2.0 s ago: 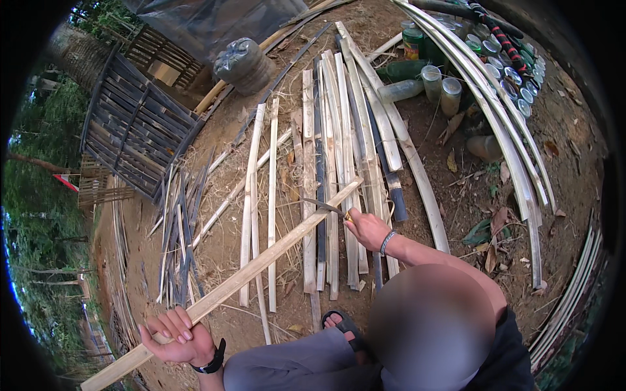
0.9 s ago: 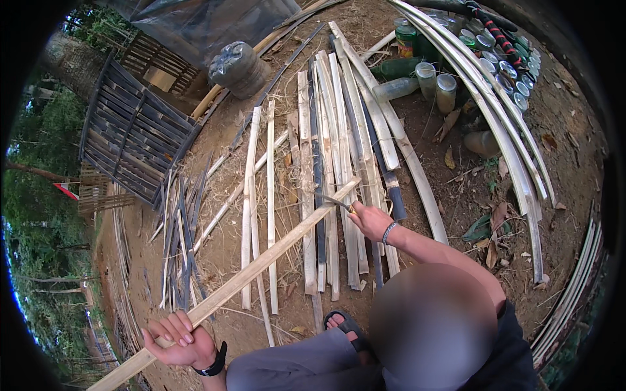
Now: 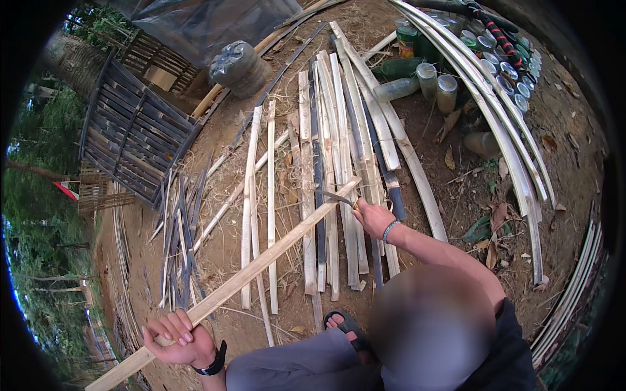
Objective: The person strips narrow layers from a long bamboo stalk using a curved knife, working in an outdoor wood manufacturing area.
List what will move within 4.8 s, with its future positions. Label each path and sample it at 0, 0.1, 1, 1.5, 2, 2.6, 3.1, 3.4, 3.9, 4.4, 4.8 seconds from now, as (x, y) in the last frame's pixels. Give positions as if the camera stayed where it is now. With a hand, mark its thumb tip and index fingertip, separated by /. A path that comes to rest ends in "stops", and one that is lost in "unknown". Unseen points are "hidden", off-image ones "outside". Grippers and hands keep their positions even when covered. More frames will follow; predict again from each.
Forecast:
long pale bamboo strip: (232, 286) (231, 288) (233, 286) (234, 295) (230, 301) (225, 302) (226, 304) (209, 311) (133, 308) (122, 309) (123, 298)
curved knife with yellow handle: (345, 200) (338, 206) (329, 208) (346, 211) (353, 217) (351, 214) (356, 213) (350, 211) hidden hidden hidden
left hand: (141, 328)/(164, 339) (141, 328)/(164, 339) (143, 325)/(164, 337) (136, 334)/(158, 346) (133, 337)/(155, 347) (132, 336)/(155, 346) (133, 337)/(157, 348) (134, 338)/(156, 346) (151, 296)/(182, 300) (140, 289)/(169, 290) (144, 280)/(169, 276)
right hand: (349, 217)/(360, 215) (348, 220)/(358, 217) (347, 218)/(357, 215) (357, 229)/(365, 225) (362, 238)/(368, 232) (371, 228)/(374, 227) (375, 232)/(378, 228) (366, 231)/(369, 225) (342, 224)/(339, 218) (185, 258)/(180, 246) (196, 246)/(180, 229)

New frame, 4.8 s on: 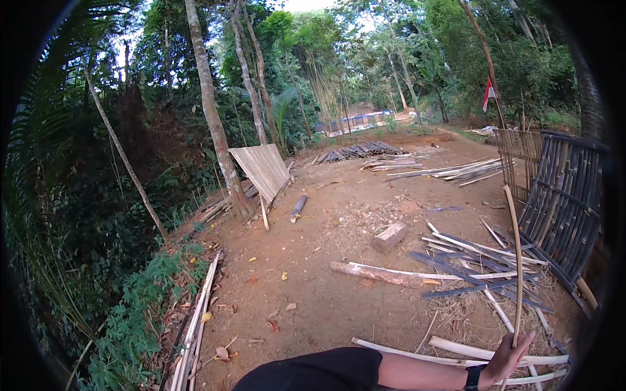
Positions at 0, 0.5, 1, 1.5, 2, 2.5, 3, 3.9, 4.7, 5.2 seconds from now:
long pale bamboo strip: (519, 286) (509, 305) (494, 382) (494, 375) (493, 376) (494, 379) (493, 376) (498, 379) outside outside
left hand: (532, 332)/(524, 348) (518, 331)/(503, 359) (509, 322)/(496, 350) (509, 314)/(498, 342) (509, 313)/(497, 341) (511, 315)/(498, 342) (510, 311)/(496, 338) (507, 322)/(494, 349) (507, 331)/(492, 355) (512, 326)/(497, 350)
right hand: (515, 339)/(532, 331) outside outside outside outside outside outside outside stops

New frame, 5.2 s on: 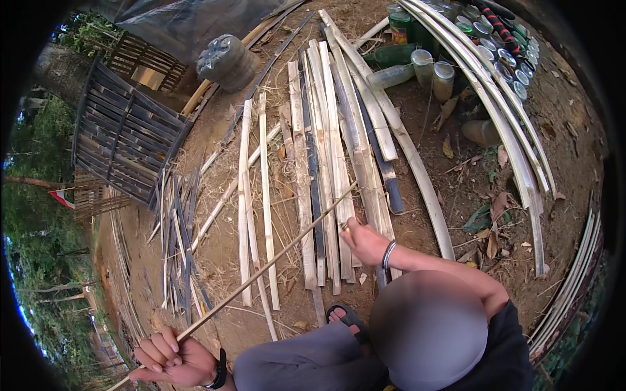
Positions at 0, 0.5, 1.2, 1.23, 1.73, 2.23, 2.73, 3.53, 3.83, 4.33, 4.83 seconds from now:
long pale bamboo strip: (233, 295) (231, 296) (235, 291) (233, 290) (228, 289) (222, 312) (234, 338) (217, 339) (214, 341) (235, 327) (248, 315)
curved knife with yellow handle: (341, 221) (346, 215) (359, 199) (348, 200) (366, 196) (314, 253) (350, 222) (321, 230) (314, 242) (301, 281) (337, 222)
left hand: (131, 377)/(162, 371) (130, 372)/(160, 368) (128, 369)/(159, 365) (129, 369)/(160, 365) (126, 363)/(157, 361) (136, 384)/(172, 378) outside outside outside outside outside
right hand: (338, 239)/(349, 239) (343, 232)/(354, 233) (358, 215)/(367, 212) (354, 218)/(362, 217) (360, 213)/(368, 223) (328, 257)/(342, 254) (345, 248)/(361, 241) (338, 257)/(348, 249) (329, 271)/(340, 262) (327, 286)/(339, 275) (350, 235)/(360, 230)

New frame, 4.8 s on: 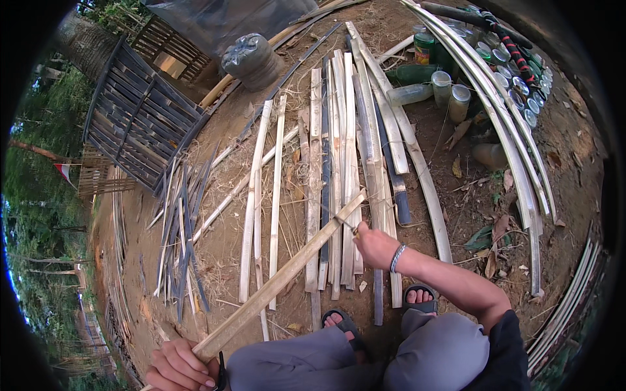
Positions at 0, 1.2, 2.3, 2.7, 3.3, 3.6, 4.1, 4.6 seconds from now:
long pale bamboo strip: (256, 303) (258, 291) (253, 287) (257, 294) (294, 303) (298, 306) (299, 315) (302, 316)
curved knife with yellow handle: (347, 226) (342, 224) (331, 234) (330, 249) (337, 276) (336, 280) (349, 249) (341, 288)
left hand: (137, 390)/outside (129, 376)/(170, 382) (126, 367)/(164, 374) (141, 388)/(179, 389) outside outside outside outside
right hand: (359, 240)/(368, 237) (353, 238)/(361, 234) (347, 244)/(355, 239) (352, 254)/(362, 248) (359, 284)/(370, 275) (357, 287)/(369, 277) (361, 279)/(371, 268) (365, 290)/(374, 278)

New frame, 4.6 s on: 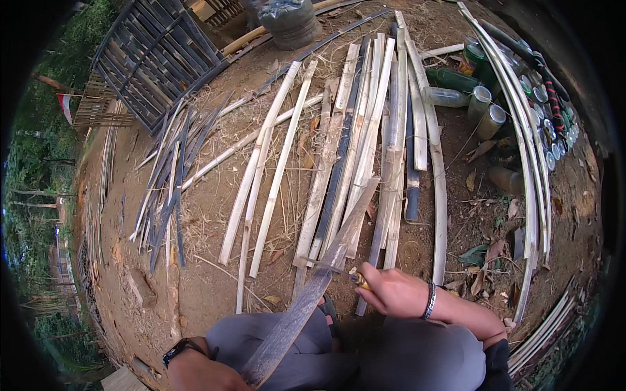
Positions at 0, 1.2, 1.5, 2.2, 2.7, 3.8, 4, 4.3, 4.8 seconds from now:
long pale bamboo strip: (307, 299) (307, 269) (300, 269) (246, 283) (235, 285) (234, 273) (235, 275) (236, 280) (237, 281)
curved knife with yellow handle: (342, 272) (386, 195) (385, 196) (344, 223) (325, 231) (344, 212) (315, 240) (325, 230) (330, 227)
left hand: outside outside outside outside outside/(160, 385) (113, 381)/(96, 292) (115, 389)/(99, 309) outside/(127, 344) outside/(130, 349)
right hand: (367, 279)/(378, 268) (384, 216)/(389, 214) (383, 222)/(390, 225) (343, 255)/(357, 251) (345, 246)/(357, 240) (344, 243)/(355, 238) (333, 256)/(344, 248) stops

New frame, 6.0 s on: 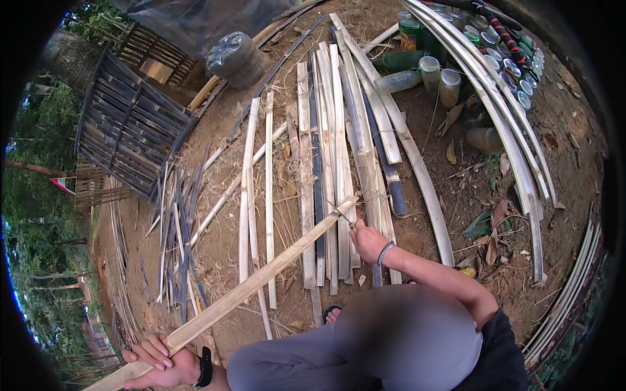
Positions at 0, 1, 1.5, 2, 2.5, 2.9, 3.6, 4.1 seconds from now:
long pale bamboo strip: (229, 301) (231, 295) (227, 296) (232, 298) (251, 312) (265, 319) (260, 318) (256, 319)
curved knife with yellow handle: (344, 217) (351, 208) (349, 213) (338, 231) (371, 238) (372, 248) (376, 261) (379, 254)
left hand: (127, 387)/(136, 361) (124, 379)/(134, 353) (123, 376)/(135, 351) (122, 385)/(131, 360) (124, 364)/(141, 346) (119, 382)/(133, 364) outside/(129, 370) (120, 387)/(133, 364)
right hand: (347, 239)/(356, 238) (358, 232)/(365, 230) (366, 231)/(370, 226) (350, 248)/(358, 240) (379, 256)/(391, 251) (379, 266)/(389, 260) (388, 270)/(398, 269) (390, 267)/(398, 264)

